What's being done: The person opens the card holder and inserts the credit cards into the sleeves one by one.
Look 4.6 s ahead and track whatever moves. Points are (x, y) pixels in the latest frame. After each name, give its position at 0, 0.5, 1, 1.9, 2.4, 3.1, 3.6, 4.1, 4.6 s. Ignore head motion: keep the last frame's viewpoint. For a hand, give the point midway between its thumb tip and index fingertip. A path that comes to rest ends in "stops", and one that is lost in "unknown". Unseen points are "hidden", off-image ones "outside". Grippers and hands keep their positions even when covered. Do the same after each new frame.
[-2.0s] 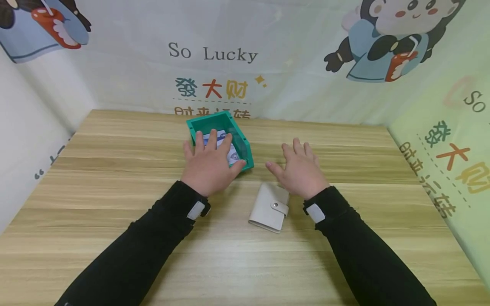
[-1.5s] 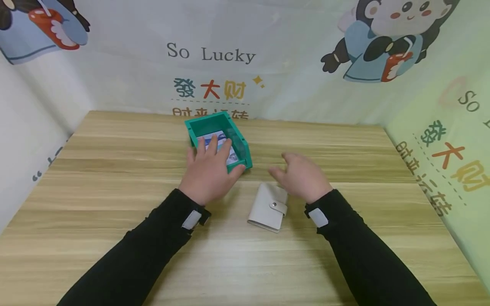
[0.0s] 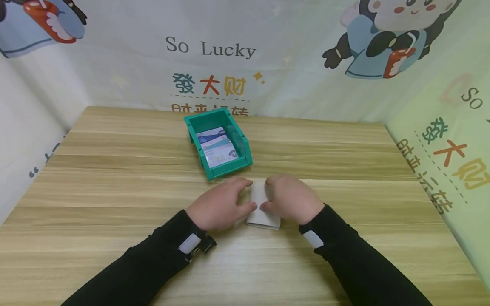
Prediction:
cream card holder: (263, 206) (246, 214) (241, 216) (242, 216) (242, 215) (244, 210) stops
green plastic bin: (218, 144) (218, 144) (218, 143) (246, 144) (271, 142) (289, 141) stops
left hand: (248, 191) (242, 202) (239, 206) (240, 205) (240, 205) (241, 201) (243, 199) (243, 204) (242, 204)
right hand: (257, 193) (242, 200) (239, 151) (255, 152) (274, 154) (285, 154) (251, 187) (243, 202) (242, 201)

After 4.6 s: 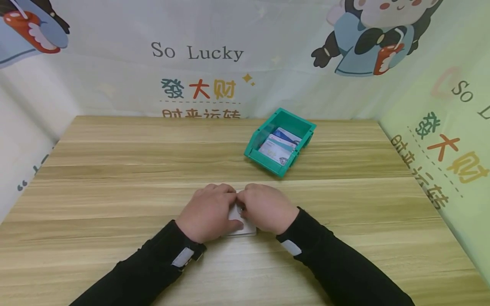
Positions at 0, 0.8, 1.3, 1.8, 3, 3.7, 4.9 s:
cream card holder: (239, 212) (238, 212) (238, 212) (239, 212) (231, 213) (223, 212) (225, 210)
left hand: (235, 208) (235, 208) (240, 209) (248, 210) (215, 189) (200, 189) (238, 203)
right hand: (235, 205) (237, 206) (251, 208) (251, 206) (254, 204) stops

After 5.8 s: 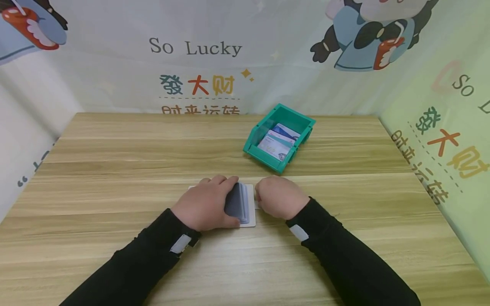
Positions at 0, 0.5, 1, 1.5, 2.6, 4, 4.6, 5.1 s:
left hand: (234, 197) (237, 199) (237, 200) (235, 198) (222, 196) (239, 200) stops

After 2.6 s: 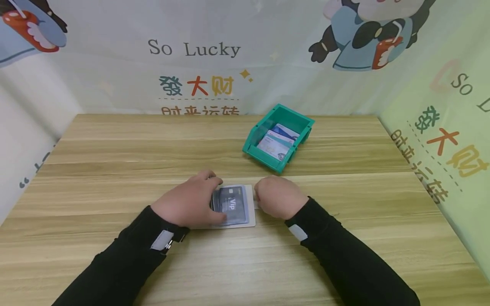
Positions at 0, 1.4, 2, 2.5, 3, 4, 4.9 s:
left hand: (221, 196) (238, 200) (240, 199) (237, 202) (226, 196) (203, 191) (212, 199)
right hand: (254, 197) (254, 196) (254, 196) (253, 196) (254, 197) (254, 198) (269, 149)

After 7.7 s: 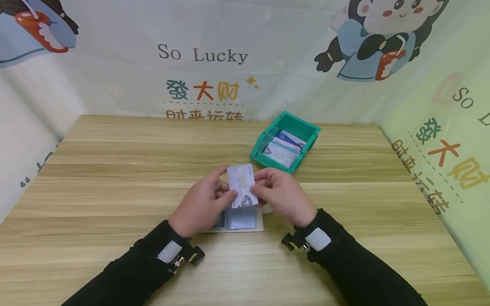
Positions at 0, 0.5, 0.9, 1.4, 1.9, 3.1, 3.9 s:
pale lavender credit card: (243, 186) (230, 189) (221, 194) (218, 202) (218, 203) (224, 207) (234, 207)
left hand: (229, 177) (219, 176) (214, 179) (212, 185) (213, 187) (217, 191) (224, 193)
right hand: (245, 182) (246, 185) (244, 206) stops

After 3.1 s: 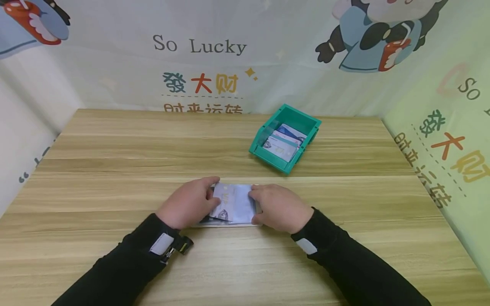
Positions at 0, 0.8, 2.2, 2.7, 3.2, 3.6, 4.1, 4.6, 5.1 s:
pale lavender credit card: (223, 202) (233, 203) (240, 203) (242, 203) (241, 203) (240, 203) (238, 201) (235, 196) (226, 192)
left hand: (216, 186) (223, 188) (230, 192) (232, 196) (232, 199) (233, 200) (238, 198) (236, 191) (226, 185)
right hand: (244, 204) (244, 203) (243, 200) (242, 200) (241, 198) (241, 190) (241, 188) (239, 184) (236, 202)

